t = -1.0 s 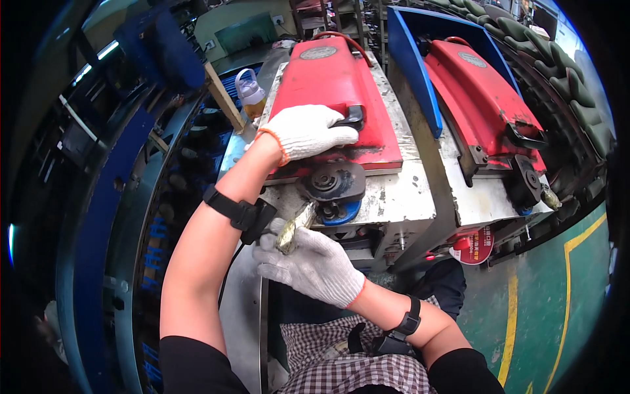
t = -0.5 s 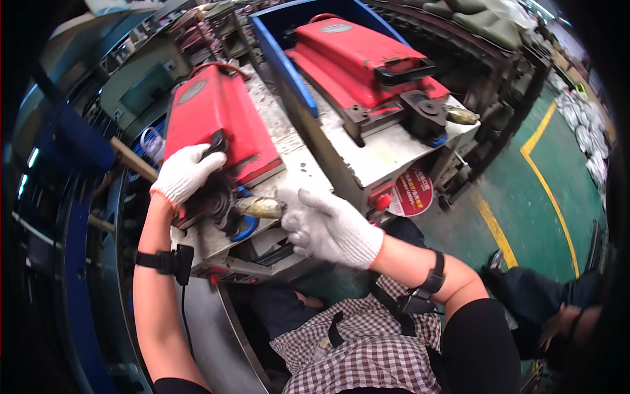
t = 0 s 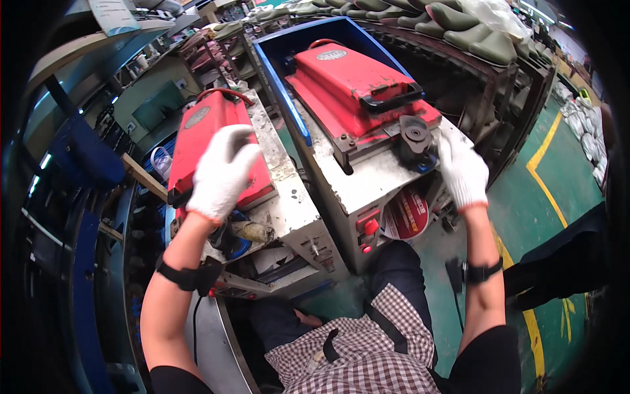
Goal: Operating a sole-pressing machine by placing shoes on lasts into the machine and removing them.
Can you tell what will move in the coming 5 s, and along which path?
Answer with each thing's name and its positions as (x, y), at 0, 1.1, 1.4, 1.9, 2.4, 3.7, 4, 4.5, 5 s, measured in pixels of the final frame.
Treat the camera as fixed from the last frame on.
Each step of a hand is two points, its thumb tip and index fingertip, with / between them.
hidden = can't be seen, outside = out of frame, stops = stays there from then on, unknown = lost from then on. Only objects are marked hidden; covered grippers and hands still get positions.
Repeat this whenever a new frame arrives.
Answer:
red press lid with black handle: (349, 87) (349, 87) (349, 87) (349, 87) (349, 87) (349, 87) (349, 87) (349, 87) (335, 28)
gold tape-wrapped locking lever: (442, 141) (423, 170) stops
black shoe on green last: hidden (384, 92) (349, 117) (152, 313) (144, 312) hidden hidden hidden hidden
black shoe on green last: hidden hidden hidden hidden hidden (167, 366) (167, 354) (307, 169) (353, 100)
left hand: (254, 149)/(250, 133) (327, 79)/(280, 36) (276, 235)/(264, 181) (152, 316)/(159, 306) (147, 303)/(138, 314) (159, 365)/(161, 360) (163, 375)/(163, 342) (212, 223)/(197, 175) outside
right hand: (440, 143)/(443, 135) (388, 76)/(373, 76) (417, 127)/(407, 113) (214, 321)/(212, 271) (258, 294)/(252, 277) (277, 299)/(273, 292) (229, 345)/(213, 321) (353, 163)/(318, 138) (349, 103)/(351, 78)

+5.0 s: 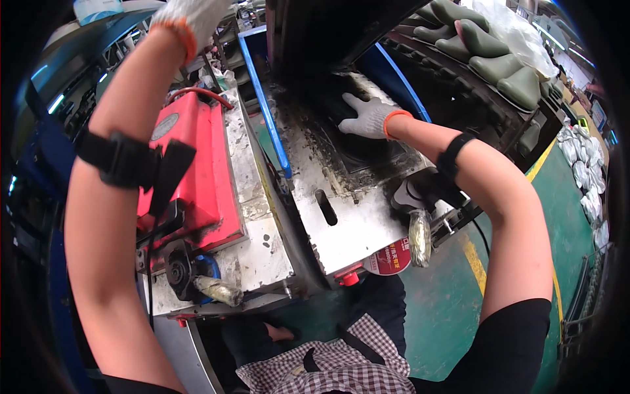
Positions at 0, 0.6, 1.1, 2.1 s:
red press lid with black handle: (330, 30) (368, 34) (345, 96) (311, 116)
gold tape-wrapped locking lever: (420, 237) (420, 237) (431, 213) (415, 179)
left hand: outside (300, 18)/(293, 21) (341, 166)/(337, 150) (193, 224)/(177, 213)
right hand: (335, 125)/(340, 90) (364, 170)/(366, 130) (425, 234)/(416, 224) (434, 177)/(438, 164)

